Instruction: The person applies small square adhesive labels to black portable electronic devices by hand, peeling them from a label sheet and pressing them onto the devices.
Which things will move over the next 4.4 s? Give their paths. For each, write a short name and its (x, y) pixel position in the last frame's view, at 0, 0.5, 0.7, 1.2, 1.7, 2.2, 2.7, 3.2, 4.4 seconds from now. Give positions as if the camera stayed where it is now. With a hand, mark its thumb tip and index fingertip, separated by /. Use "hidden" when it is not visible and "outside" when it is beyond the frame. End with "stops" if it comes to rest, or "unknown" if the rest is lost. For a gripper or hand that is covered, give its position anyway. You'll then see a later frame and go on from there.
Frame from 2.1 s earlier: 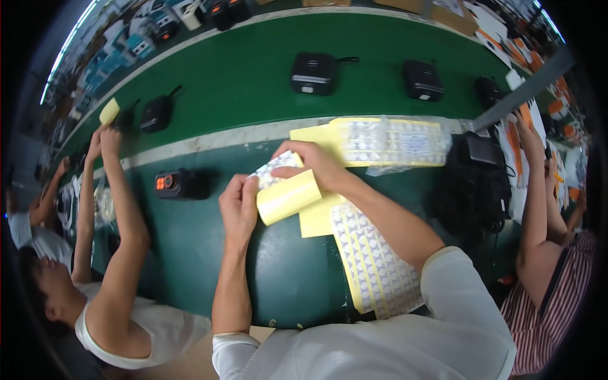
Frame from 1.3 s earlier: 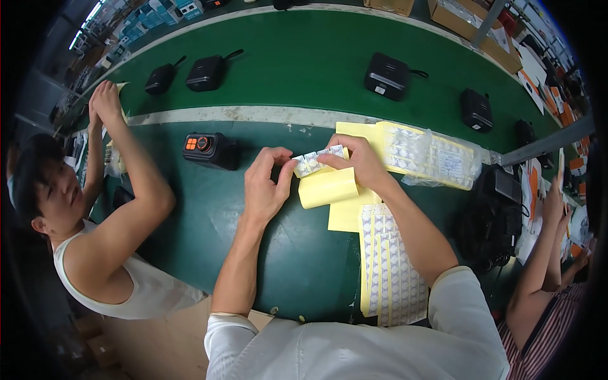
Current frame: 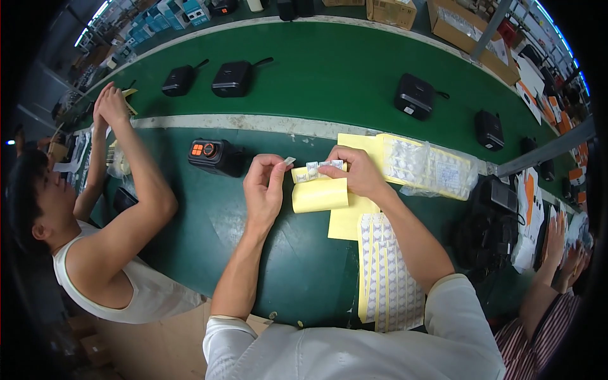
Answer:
black portable speaker with orange buttons: (233, 79) (233, 79) (233, 79) (247, 81) (269, 101) (268, 100) (267, 105) (268, 108) (204, 125)
small white square label: (289, 161) (291, 151) (293, 154) (285, 139) (283, 112) (284, 114) hidden hidden hidden
left hand: (286, 163)/(284, 162) (290, 160)/(288, 156) (289, 160)/(287, 159) (279, 139)/(282, 142) (274, 112)/(279, 117) (277, 115)/(266, 120) (252, 117)/(279, 109) (258, 118)/(281, 104) (238, 163)/(192, 145)
right hand: (319, 173)/(325, 168) (315, 108)/(311, 89) (269, 94)/(277, 57) (270, 88)/(288, 60) (296, 112)/(313, 85) (295, 114)/(314, 75) (311, 103)/(315, 52) (288, 130)/(292, 69) (219, 131)/(221, 99)

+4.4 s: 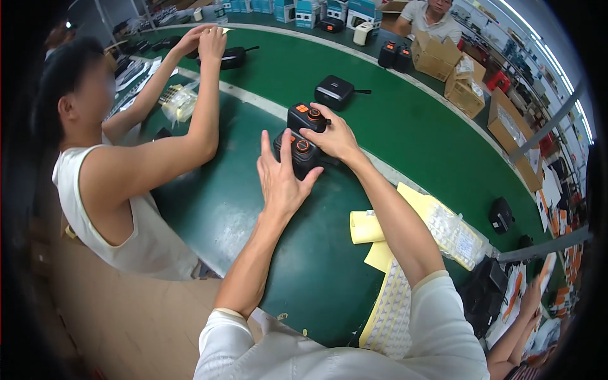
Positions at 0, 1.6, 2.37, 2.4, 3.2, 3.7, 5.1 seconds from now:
black portable speaker with strap: (334, 92) (334, 92) (334, 92) (334, 92) (334, 92) (334, 92) (400, 139)
left hand: (314, 167)/(287, 130) (358, 210)/(356, 199) (356, 199)/(353, 190) (354, 197)/(352, 186) (355, 198)/(357, 194) (356, 198)/(354, 196) (380, 143)/(380, 146)
right hand: (304, 131)/(316, 104) (373, 215)/(373, 208) (375, 205)/(376, 205) (374, 206)/(376, 205) (372, 207)/(375, 205) (395, 186)/(406, 172) (391, 144)/(401, 130)

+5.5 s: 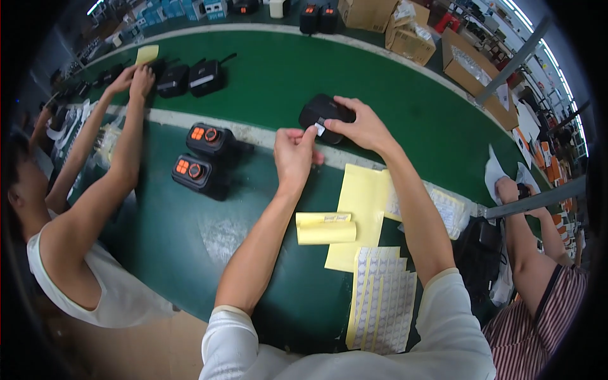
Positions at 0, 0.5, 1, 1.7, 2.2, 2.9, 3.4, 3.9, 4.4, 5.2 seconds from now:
curled yellow label sheet: (326, 228) (326, 228) (326, 225) (312, 210) (315, 211) (323, 210) (322, 210) (320, 215) stops
black portable speaker with strap: (325, 118) (348, 112) (400, 136) stops
black portable speaker with strap: (206, 78) (206, 78) (206, 78) (206, 78) (206, 78) (206, 78) (254, 85) (295, 114) (302, 120) (303, 124)
small white square label: (319, 128) (378, 150) (458, 187) stops
small white square label: hidden hidden hidden hidden hidden hidden hidden (289, 124) (299, 124) (304, 127)
left hand: (312, 126)/(306, 133) (323, 178)/(321, 180) (318, 211)/(315, 204) (301, 197)/(298, 191) (302, 197)/(302, 193) (307, 197)/(306, 195) (305, 196)/(303, 194) (284, 123)/(288, 126) (294, 122)/(297, 126) (300, 125)/(300, 129)
right hand: (326, 124)/(337, 98) (331, 122)/(345, 85) (319, 167)/(313, 162) (314, 194)/(315, 189) (315, 195)/(315, 186) (273, 100)/(279, 67) (273, 106)/(274, 65) (300, 112)/(310, 93) (307, 114)/(321, 96) (310, 119)/(325, 100)

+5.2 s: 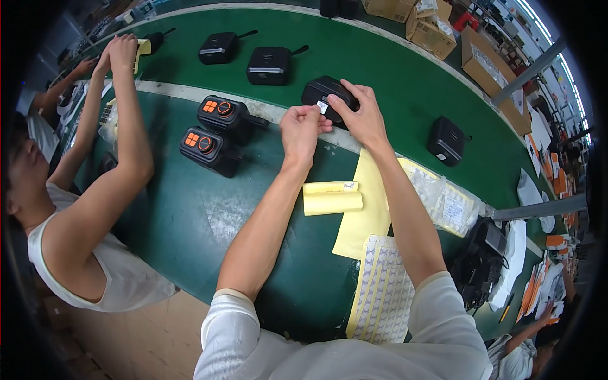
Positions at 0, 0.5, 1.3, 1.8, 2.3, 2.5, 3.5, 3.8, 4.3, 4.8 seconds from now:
curled yellow label sheet: (333, 199) (333, 199) (333, 199) (345, 205) (337, 195) (337, 195) (337, 195) (350, 200) (340, 199) (347, 204)
black portable speaker with strap: (329, 99) (333, 99) (374, 98) (396, 101) stops
black portable speaker with strap: (270, 66) (270, 66) (270, 66) (315, 77) (318, 82) (322, 84) (347, 92) (365, 99) (433, 139) (433, 139)
small white square label: (322, 106) (325, 108) (363, 110) hidden hidden hidden hidden (471, 171) stops
small white square label: hidden hidden hidden hidden (325, 124) (317, 100) (339, 102) (358, 116) (432, 156) (432, 156)
left hand: (317, 104)/(317, 109) (320, 105)/(320, 109) (326, 153)/(322, 151) (342, 186)/(338, 182) (313, 124)/(315, 129) (305, 102)/(309, 107) (319, 98)/(313, 104) (327, 180)/(327, 163) (313, 176)/(308, 178) (314, 169)/(311, 178)
right hand: (329, 99)/(345, 83) (331, 100)/(347, 84) (365, 98)/(379, 76) (318, 85)/(325, 59) (320, 90)/(328, 62) (321, 83)/(327, 67) (343, 96)/(347, 76) (347, 113)/(354, 84) (330, 180)/(335, 180) (334, 182)/(338, 180)

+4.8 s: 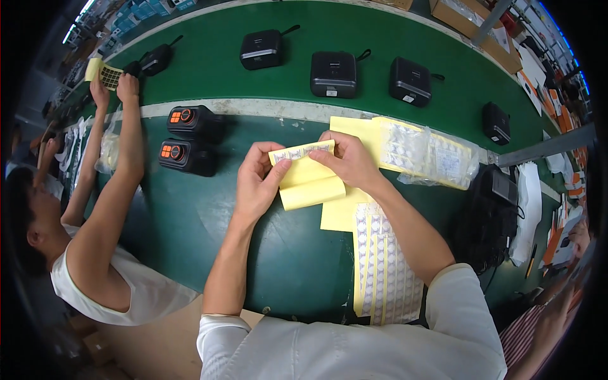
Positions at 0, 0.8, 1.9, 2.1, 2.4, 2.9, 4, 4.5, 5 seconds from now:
black portable speaker with strap: (262, 49) (262, 49) (262, 49) (262, 49) (262, 49) (262, 49) (352, 53) (313, 64) (303, 69)
small white square label: hidden hidden hidden hidden hidden (284, 157) (285, 114) (297, 83) (303, 77)
left hand: (283, 149)/(284, 158) (294, 161)/(290, 166) (286, 159)/(285, 160) (288, 159)/(286, 163) (288, 156)/(285, 158) (277, 160)/(271, 156) (274, 113)/(279, 117) (287, 82)/(293, 86) (296, 76)/(299, 80)
right hand: (310, 157)/(315, 155) (309, 156)/(317, 162) (310, 151)/(321, 158) (313, 148)/(332, 157) (310, 152)/(315, 153) (313, 155)/(319, 154) (360, 68)/(353, 29) (313, 66)/(322, 43) (303, 63)/(314, 50)

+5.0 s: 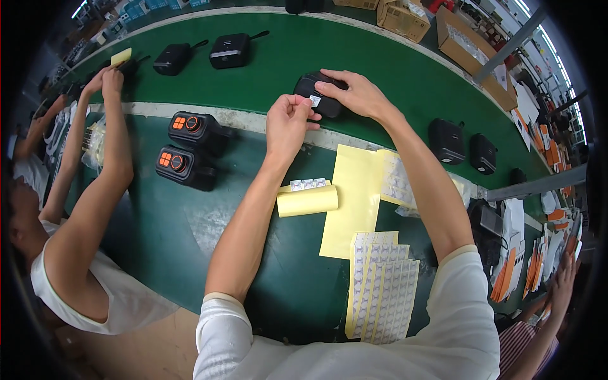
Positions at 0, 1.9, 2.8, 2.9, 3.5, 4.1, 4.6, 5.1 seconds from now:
black portable speaker with strap: (320, 95) (419, 123) stops
black portable speaker with strap: (231, 50) (271, 54) (293, 84) (292, 87) (296, 92) (308, 92) (309, 93) (318, 83)
small white square label: (314, 101) hidden hidden hidden hidden (414, 141) stops
small white square label: hidden hidden (284, 104) (285, 102) (295, 101) (303, 103) (303, 115) (313, 102)
left hand: (307, 99)/(309, 102) (296, 190)/(293, 185) (277, 108)/(281, 113) (279, 105)/(282, 111) (288, 98)/(290, 104) (291, 100)/(279, 104) (291, 96)/(276, 89) (304, 190)/(301, 180)
right hand: (316, 87)/(326, 73) (277, 71)/(291, 34) (294, 80)/(308, 65) (294, 82)/(307, 67) (302, 92)/(314, 75) (313, 95)/(323, 76) (312, 113)/(325, 66) (317, 100)/(318, 82)

